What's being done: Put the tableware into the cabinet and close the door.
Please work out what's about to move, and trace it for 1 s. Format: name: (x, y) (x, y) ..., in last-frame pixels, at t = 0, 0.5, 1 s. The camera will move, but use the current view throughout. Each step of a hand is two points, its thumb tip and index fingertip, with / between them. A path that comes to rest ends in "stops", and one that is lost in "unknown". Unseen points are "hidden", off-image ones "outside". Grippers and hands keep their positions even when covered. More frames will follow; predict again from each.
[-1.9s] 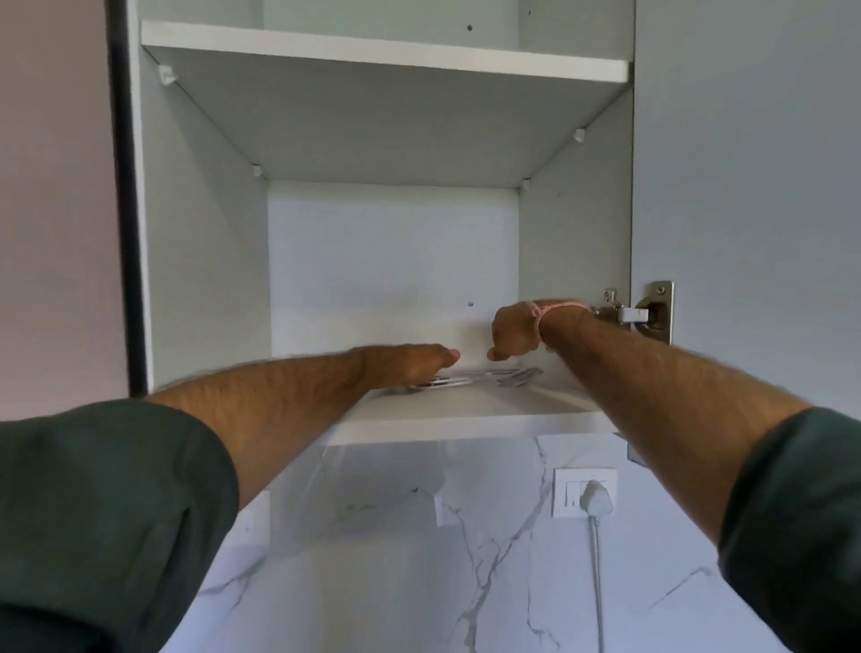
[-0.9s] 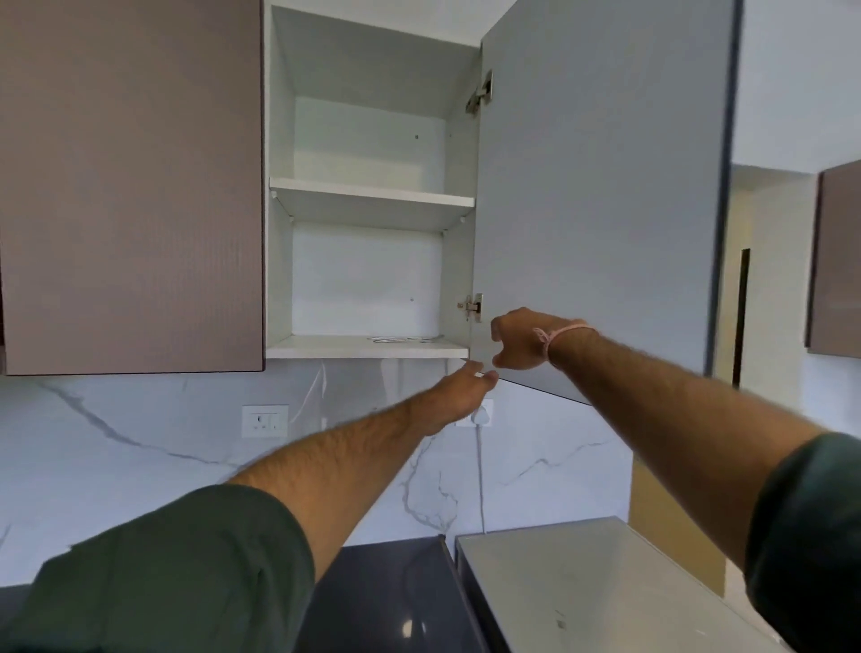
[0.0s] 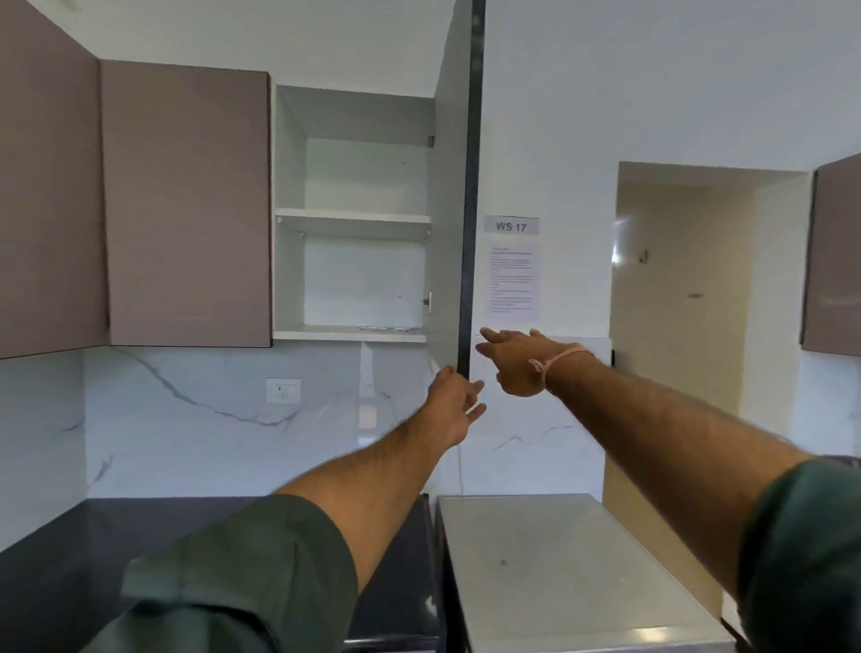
brown cabinet door with a taped drawing: (455, 189) (375, 209) (344, 231)
left hand: (474, 386)/(462, 370) (327, 359)/(331, 367) (263, 347)/(269, 353)
right hand: (504, 372)/(477, 340) (359, 380)/(349, 347) (298, 377)/(284, 341)

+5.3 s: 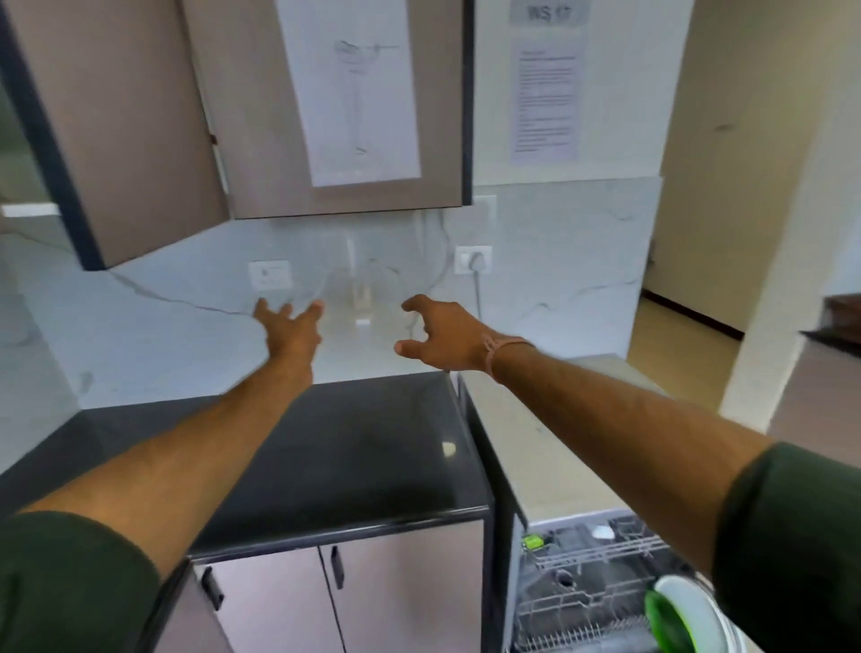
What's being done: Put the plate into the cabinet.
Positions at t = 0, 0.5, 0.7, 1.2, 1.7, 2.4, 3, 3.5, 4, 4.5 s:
green plate: (666, 625) (666, 625) (666, 625) (666, 625) (666, 625) (682, 632) (701, 630) (715, 607) (643, 521) (418, 389)
pale white plate: (697, 617) (697, 617) (697, 617) (697, 617) (697, 617) (691, 611) (712, 611) (732, 581) (663, 510) (430, 365)
right hand: (395, 345)/(405, 305) (626, 398)/(627, 371) (676, 454)/(672, 430) (741, 608)/(735, 590) (727, 640)/(726, 620) (713, 637)/(715, 634) (733, 628)/(735, 635) (766, 605)/(771, 616) (709, 541)/(716, 543) (494, 395)/(497, 391)

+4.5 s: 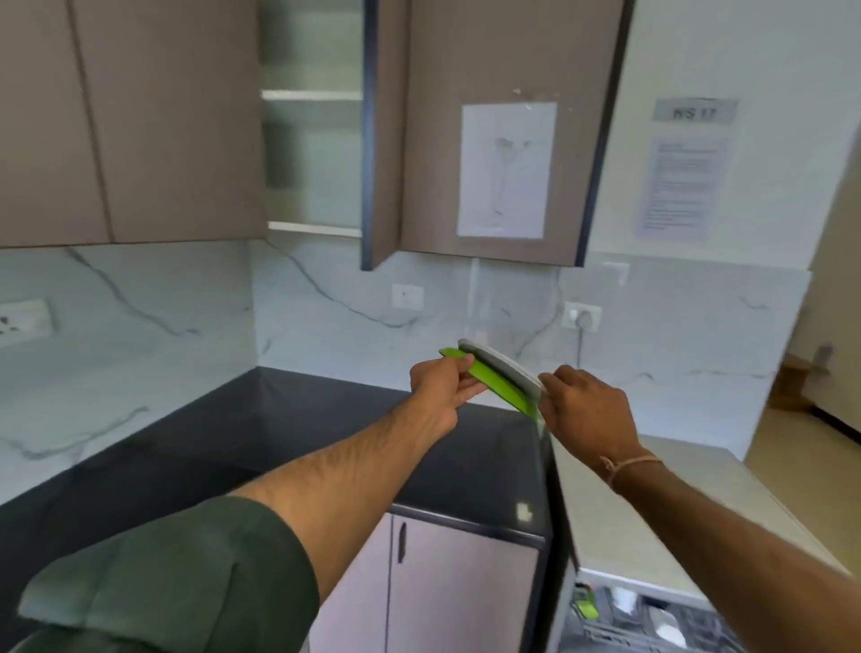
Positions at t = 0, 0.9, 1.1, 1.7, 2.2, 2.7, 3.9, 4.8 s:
green plate: (492, 381) (238, 213) (254, 187) (327, 195) (355, 213) (364, 218) (372, 220) (372, 220)
pale white plate: (504, 366) (223, 195) (239, 171) (328, 178) (345, 186) (348, 191) (339, 216) (348, 219)
left hand: (476, 366)/(474, 366) (226, 211)/(230, 205) (245, 185)/(250, 180) (321, 195)/(323, 193) (345, 207)/(345, 203) (358, 215)/(354, 217) (330, 219)/(334, 212) (323, 214)/(317, 208)
right hand: (545, 395)/(548, 394) (267, 228)/(264, 223) (274, 188)/(271, 186) (340, 175)/(342, 172) (347, 174)/(354, 175) (349, 180)/(354, 180) (333, 213)/(339, 211) (332, 212)/(339, 207)

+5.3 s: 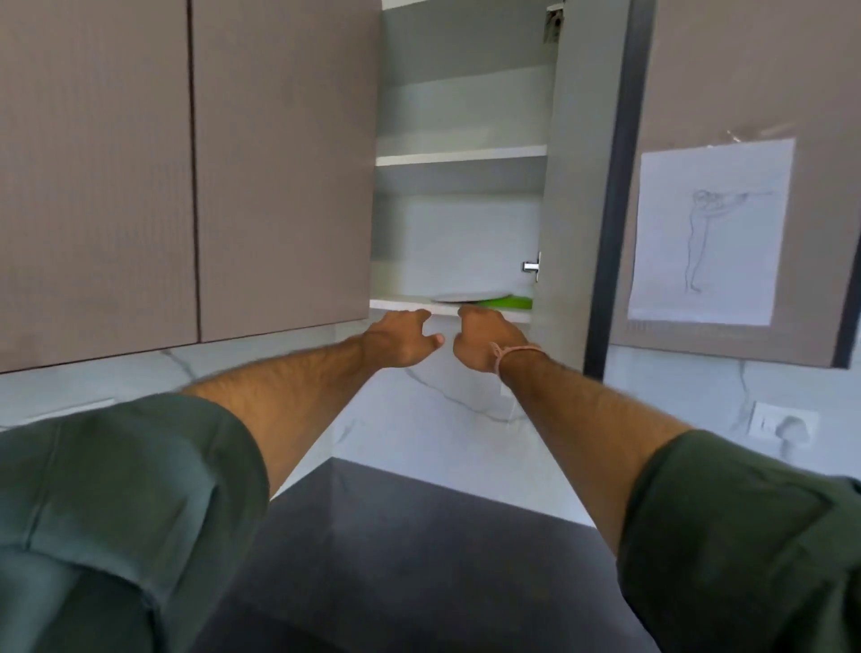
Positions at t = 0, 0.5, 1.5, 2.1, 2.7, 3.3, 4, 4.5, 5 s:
left hand: (443, 333)/(425, 309) (489, 505)/(456, 438) outside outside outside outside outside outside outside
right hand: (461, 338)/(465, 316) (525, 526)/(521, 454) unknown

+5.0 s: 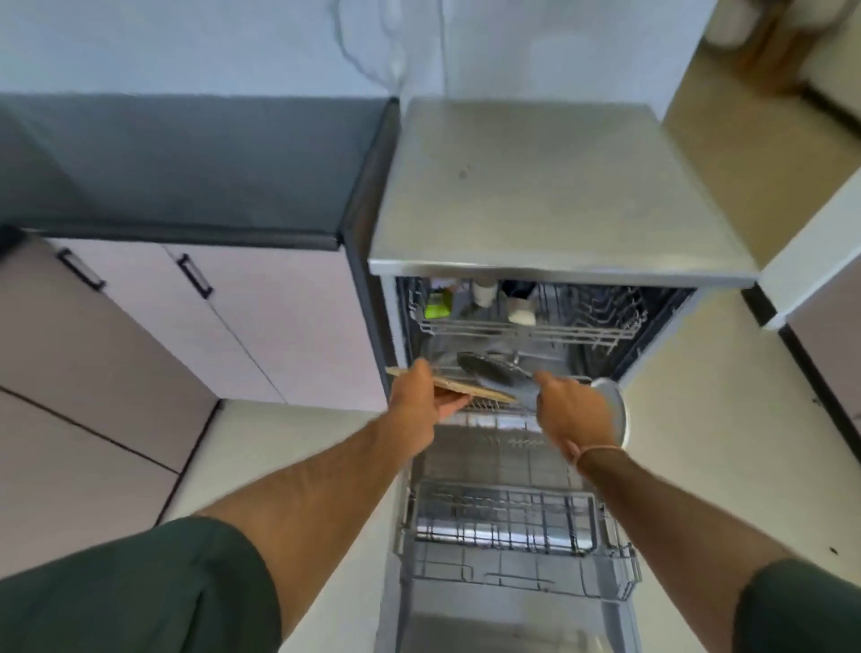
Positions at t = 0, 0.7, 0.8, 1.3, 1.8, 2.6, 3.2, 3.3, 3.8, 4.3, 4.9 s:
tan plate: (453, 386) outside outside outside outside outside outside outside outside stops
dark speckled plate: (500, 376) outside outside outside outside outside outside outside outside outside outside
left hand: (435, 372)/(445, 376) outside outside unknown
right hand: (547, 391)/(538, 374) outside outside outside outside outside outside outside outside outside outside

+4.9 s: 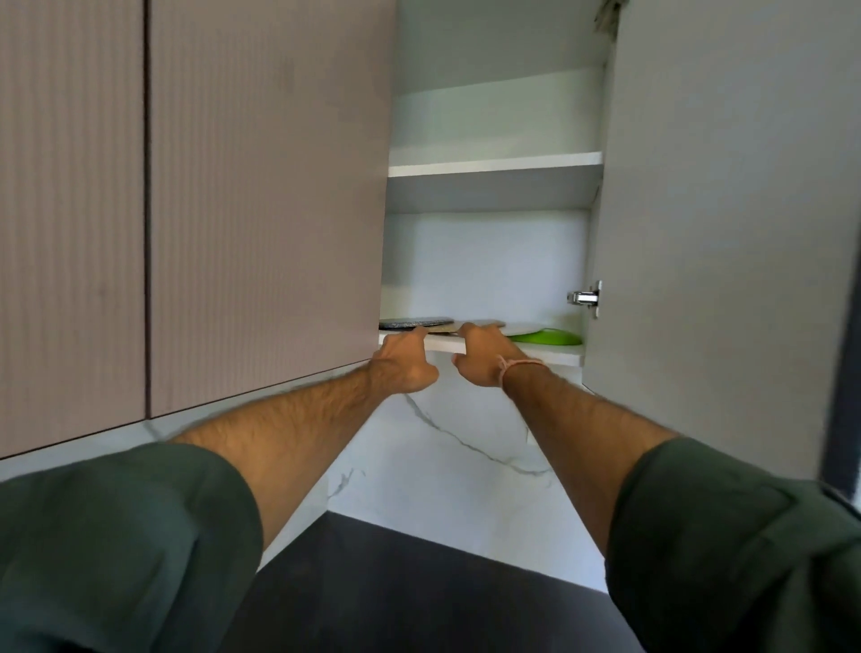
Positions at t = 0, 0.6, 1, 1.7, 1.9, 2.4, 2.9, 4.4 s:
left hand: (432, 372)/(430, 337) (544, 600)/(511, 498) outside unknown
right hand: (455, 356)/(461, 336) (579, 560)/(572, 501) outside unknown

